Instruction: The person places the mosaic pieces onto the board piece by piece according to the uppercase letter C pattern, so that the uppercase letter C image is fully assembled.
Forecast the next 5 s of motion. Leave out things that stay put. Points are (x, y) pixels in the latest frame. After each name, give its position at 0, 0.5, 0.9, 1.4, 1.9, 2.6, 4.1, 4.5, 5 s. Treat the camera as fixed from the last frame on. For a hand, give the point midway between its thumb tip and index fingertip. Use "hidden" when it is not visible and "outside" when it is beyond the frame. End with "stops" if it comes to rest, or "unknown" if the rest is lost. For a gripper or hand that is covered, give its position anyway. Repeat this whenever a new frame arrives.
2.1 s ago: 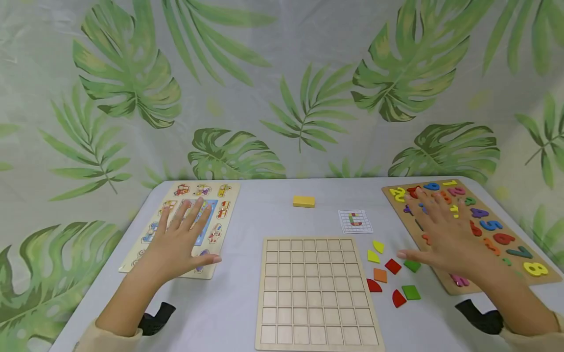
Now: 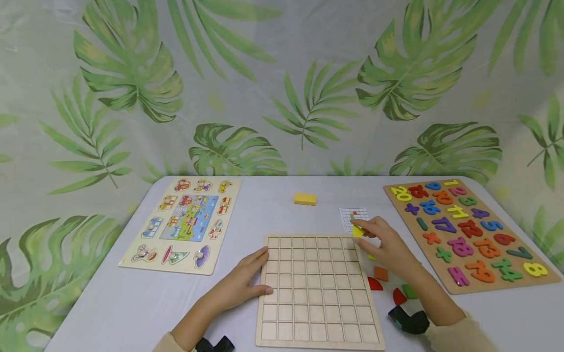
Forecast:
yellow quarter-circle tile: (357, 232) (307, 243) (304, 252) (300, 253) stops
red square tile: (394, 265) (394, 265) (394, 265) (394, 265) (394, 265) hidden (383, 254) (341, 241) (315, 252)
right hand: (356, 230) (305, 244) (302, 253) (304, 252) (302, 253) (342, 241) (383, 253) (343, 241) (316, 251)

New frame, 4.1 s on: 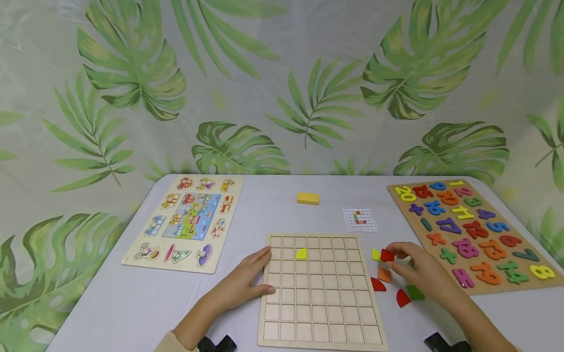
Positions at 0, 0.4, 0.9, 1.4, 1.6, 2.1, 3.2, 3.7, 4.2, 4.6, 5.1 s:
red square tile: (387, 255) (344, 242) (318, 252) stops
yellow quarter-circle tile: (376, 255) (376, 255) (376, 255) (376, 255) (376, 255) hidden (376, 251) (350, 236) (329, 252) stops
right hand: (386, 254) (347, 242) (319, 251) (319, 251) (319, 253) (331, 244) (373, 249) (349, 236) (328, 252) stops

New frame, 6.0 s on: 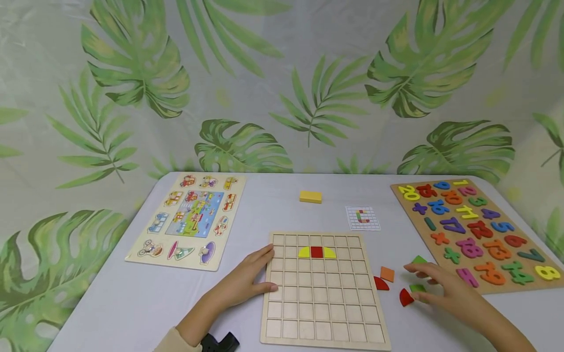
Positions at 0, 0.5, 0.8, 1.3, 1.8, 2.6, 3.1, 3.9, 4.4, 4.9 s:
green square tile: (417, 288) (417, 290) (406, 277) (341, 253) (307, 265) stops
green square tile: (420, 260) (420, 260) (420, 260) (420, 260) (420, 260) (420, 260) (418, 261) (417, 263) (409, 264) (391, 259)
right hand: (406, 278) (417, 292) (404, 277) (343, 253) (310, 263) (308, 265) (363, 246) (408, 259) (406, 264) (389, 259)

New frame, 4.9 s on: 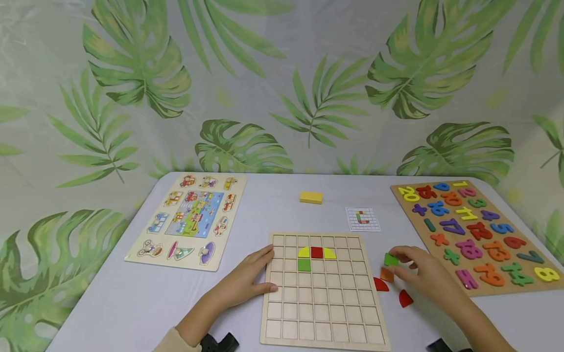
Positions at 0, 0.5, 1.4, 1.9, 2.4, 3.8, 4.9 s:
green square tile: (391, 260) (326, 270) (305, 278) stops
red quarter-circle tile: (381, 286) (381, 286) (381, 286) (381, 286) (381, 286) (366, 280) (316, 288)
right hand: (389, 260) (327, 272) (306, 278) (310, 280) (362, 272) (362, 277) (316, 288)

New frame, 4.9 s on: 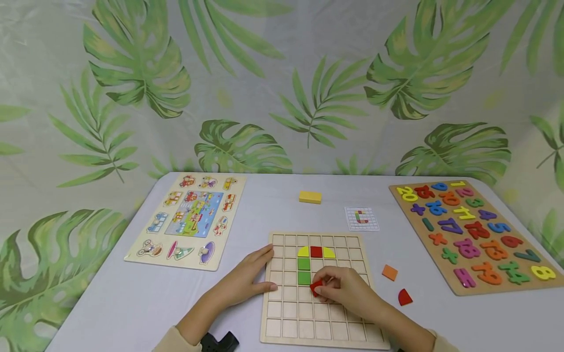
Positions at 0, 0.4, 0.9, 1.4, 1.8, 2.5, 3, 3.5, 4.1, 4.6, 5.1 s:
red quarter-circle tile: (316, 287) (312, 288) (308, 289) (305, 292) stops
orange square tile: (389, 273) (389, 273) (389, 273) (389, 273) (389, 273) (389, 273) (390, 277) (382, 273) (328, 289) (321, 294) (320, 294)
right hand: (316, 287) (311, 282) (308, 287) (307, 290) (308, 292) (377, 266) (387, 273) (382, 270) (329, 288) stops

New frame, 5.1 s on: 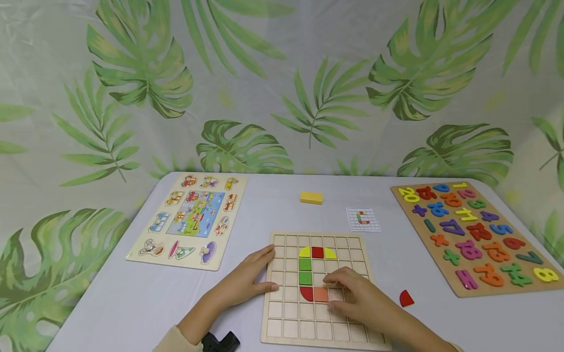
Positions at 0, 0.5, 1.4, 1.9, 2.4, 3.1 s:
red quarter-circle tile: (406, 298) (406, 298) (401, 294) (396, 292) (361, 287) (337, 289)
right hand: (328, 290) (381, 283) (394, 291) (397, 293) (363, 283) (334, 290)

